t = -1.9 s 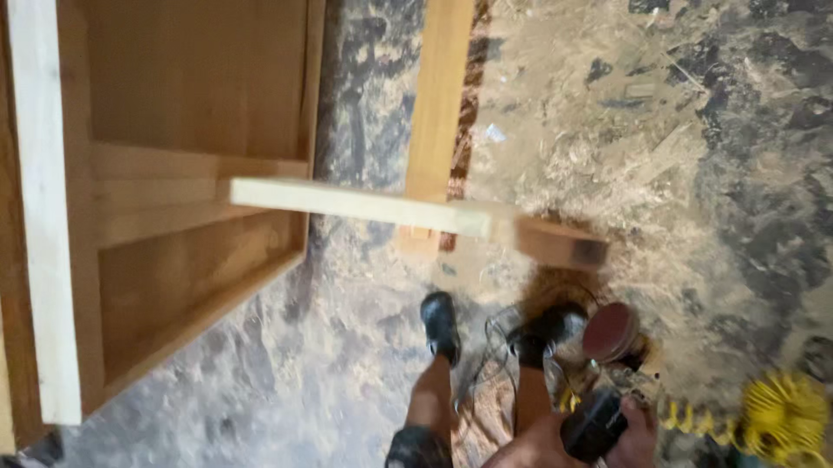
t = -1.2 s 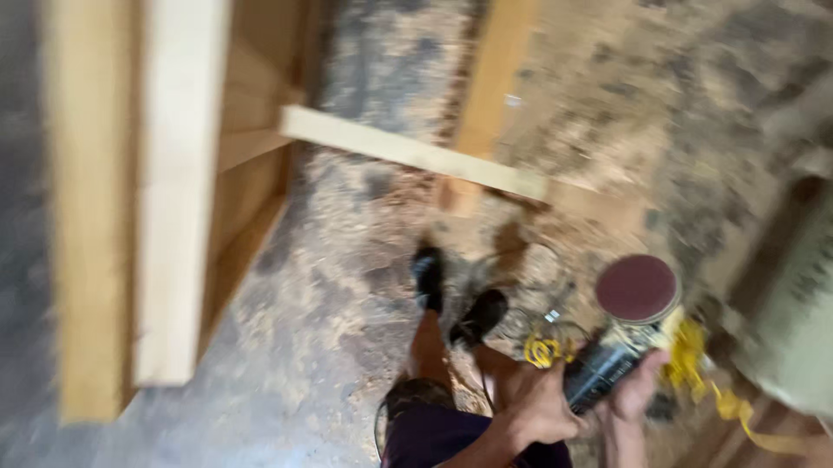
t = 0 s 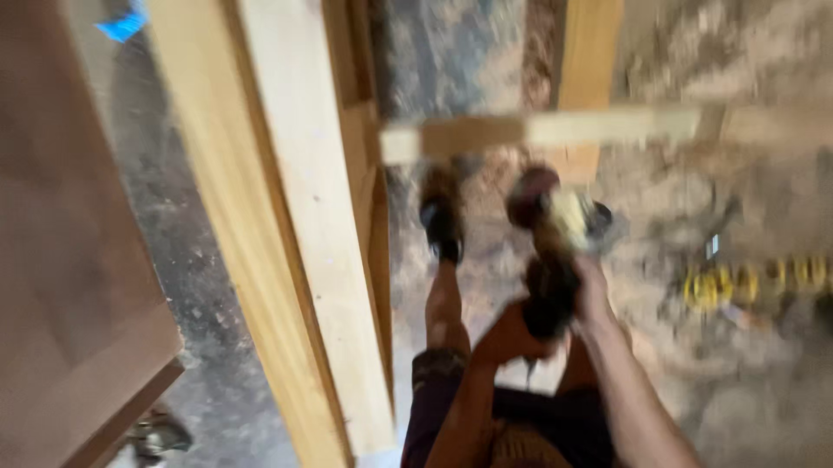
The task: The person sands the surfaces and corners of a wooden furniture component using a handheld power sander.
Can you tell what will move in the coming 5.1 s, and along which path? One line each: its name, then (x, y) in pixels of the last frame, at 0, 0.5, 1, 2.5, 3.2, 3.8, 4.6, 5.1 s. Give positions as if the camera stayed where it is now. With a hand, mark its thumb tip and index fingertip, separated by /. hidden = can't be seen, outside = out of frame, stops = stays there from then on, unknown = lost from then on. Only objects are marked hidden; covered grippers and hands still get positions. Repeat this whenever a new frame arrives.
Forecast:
angle grinder with maroon sanding disc: (557, 247) (544, 201) (458, 173) (494, 170) (422, 179) (419, 189) (567, 152) (524, 162)
left hand: (565, 345)/(563, 328) (553, 270)/(510, 222) (498, 242)/(441, 198) (508, 226)/(473, 188) (456, 226)/(409, 196) (456, 234)/(409, 211) (596, 215)/(548, 167) (555, 215)/(515, 183)
right hand: (575, 250)/(548, 249) (543, 215)/(540, 211) (462, 198)/(458, 190) (500, 182)/(493, 183) (425, 197)/(420, 200) (417, 206)/(419, 198) (563, 165)/(561, 166) (522, 172)/(520, 178)

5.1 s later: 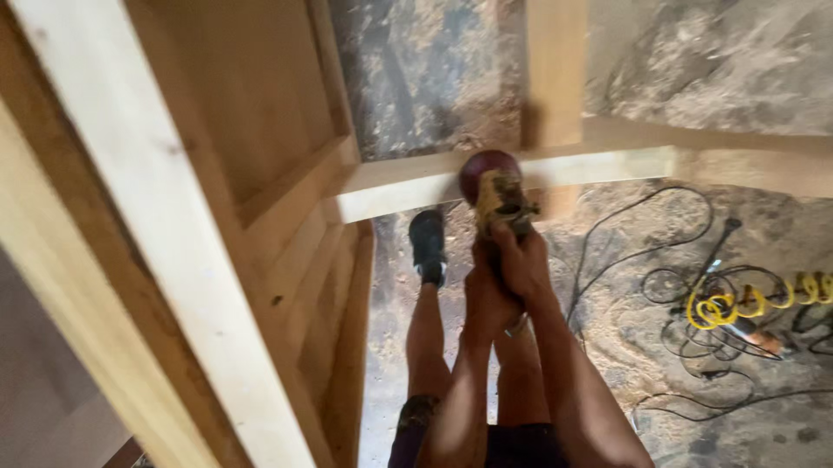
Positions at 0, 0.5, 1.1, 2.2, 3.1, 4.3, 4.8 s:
angle grinder with maroon sanding disc: (501, 214) (396, 246) (497, 228) (586, 209) (546, 207) (631, 196) (629, 212)
left hand: (533, 273)/(493, 236) (429, 287)/(403, 270) (495, 260)/(494, 254) (596, 280)/(553, 225) (582, 287)/(547, 231) (660, 279)/(612, 230) (666, 295)/(621, 248)
right hand: (498, 226)/(499, 228) (390, 266)/(393, 262) (494, 246)/(498, 240) (580, 224)/(578, 234) (544, 224)/(547, 223) (626, 212)/(626, 208) (632, 227)/(641, 215)

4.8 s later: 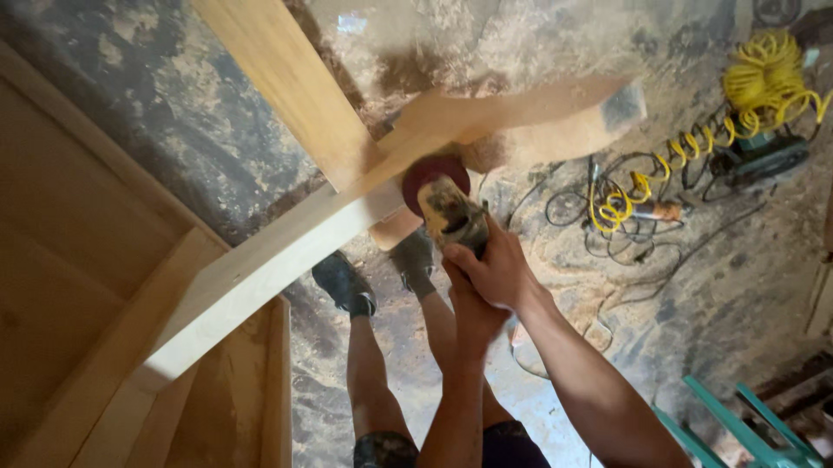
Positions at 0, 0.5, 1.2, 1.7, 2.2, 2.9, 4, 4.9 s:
angle grinder with maroon sanding disc: (452, 218) (422, 229) (454, 215) (454, 221) (378, 278) (378, 237) (323, 313) (321, 295)
left hand: (521, 279)/(467, 248) (506, 288)/(450, 249) (529, 274)/(472, 237) (519, 291)/(463, 247) (391, 307)/(436, 279) (447, 290)/(401, 265) (403, 342)/(380, 321) (382, 362)/(329, 327)
right hand: (450, 244)/(461, 218) (420, 255)/(440, 233) (451, 247)/(465, 207) (450, 253)/(463, 225) (379, 315)/(397, 279) (378, 267)/(390, 239) (312, 351)/(322, 319) (316, 327)/(324, 310)

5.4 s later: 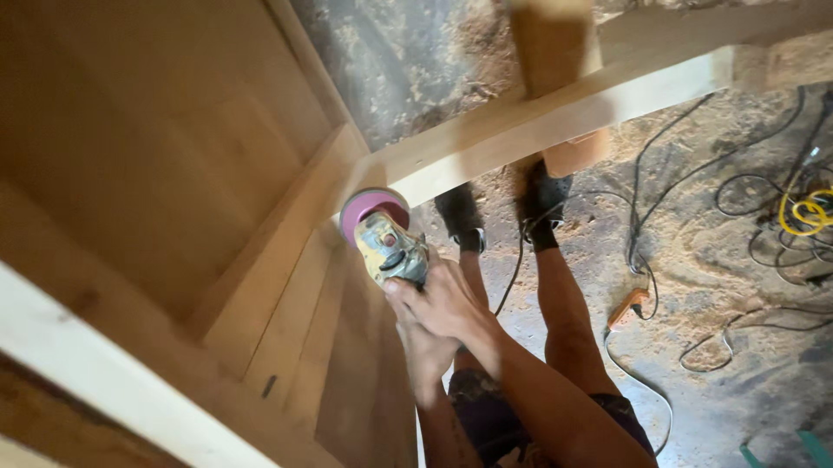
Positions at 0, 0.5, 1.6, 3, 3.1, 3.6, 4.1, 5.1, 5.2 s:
angle grinder with maroon sanding disc: (391, 251) (423, 236) (763, 296) outside outside outside hidden hidden hidden
left hand: (461, 301)/(411, 271) (490, 292)/(447, 264) (474, 209)/(417, 196) (461, 215)/(405, 195) (475, 208)/(428, 183) (623, 175)/(586, 123) (663, 144)/(605, 112) outside outside
right hand: (392, 284)/(412, 245) (425, 275)/(439, 238) (769, 327)/(732, 309) outside outside outside unknown

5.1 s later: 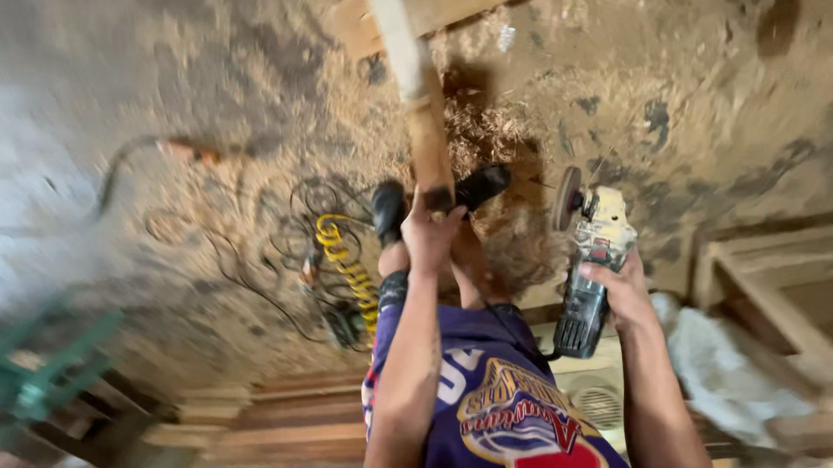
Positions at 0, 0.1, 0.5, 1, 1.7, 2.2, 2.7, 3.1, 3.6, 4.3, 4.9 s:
angle grinder with maroon sanding disc: (595, 257) (594, 249) (597, 195) (570, 130) (504, 51) (489, 97) (479, 111) (477, 95) (478, 108) (508, 215) (533, 11)
left hand: (459, 207)/(428, 188) (468, 208)/(421, 185) (468, 200)/(427, 178) (474, 201)/(431, 180) (573, 109)/(522, 122) (560, 54)/(495, 117) (551, 69)/(500, 127) (561, 60)/(495, 122) (557, 71)/(495, 128) (587, 141)/(537, 171) (653, 23)/(512, 73)
right hand: (584, 271)/(595, 238) (584, 263)/(596, 227) (581, 212)/(592, 151) (559, 163)/(565, 79) (529, 78)/(490, 30) (522, 116)/(484, 73) (512, 132)/(473, 89) (512, 117)/(478, 78) (511, 127)/(475, 88) (532, 222)/(486, 163) (568, 0)/(558, 11)

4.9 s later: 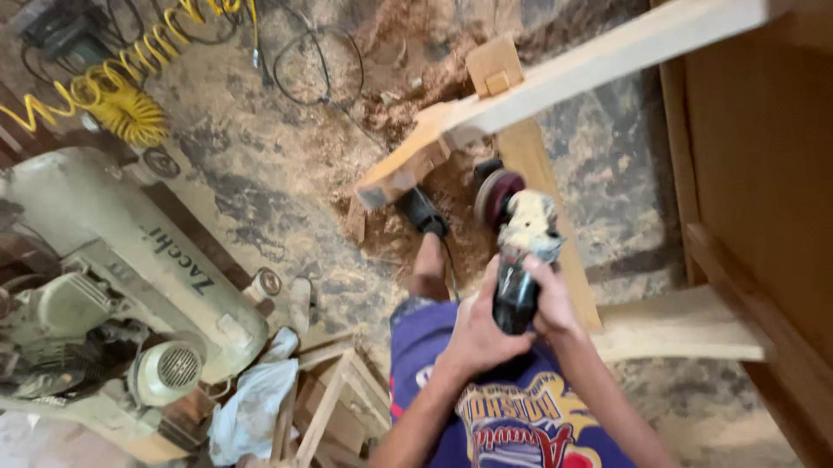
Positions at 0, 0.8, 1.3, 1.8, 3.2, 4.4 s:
angle grinder with maroon sanding disc: (525, 247) (597, 270) (610, 251) (448, 229) (419, 225) (455, 239)
left hand: (533, 333)/(493, 252) (581, 364)/(567, 267) (607, 339)/(567, 255) (471, 298)/(435, 251) (443, 291)/(434, 258) (467, 303)/(453, 271)
right hand: (528, 261)/(517, 248) (641, 264)/(596, 246) (621, 254)/(598, 241) (433, 254)/(447, 242) (393, 250)/(417, 228) (424, 263)/(445, 246)

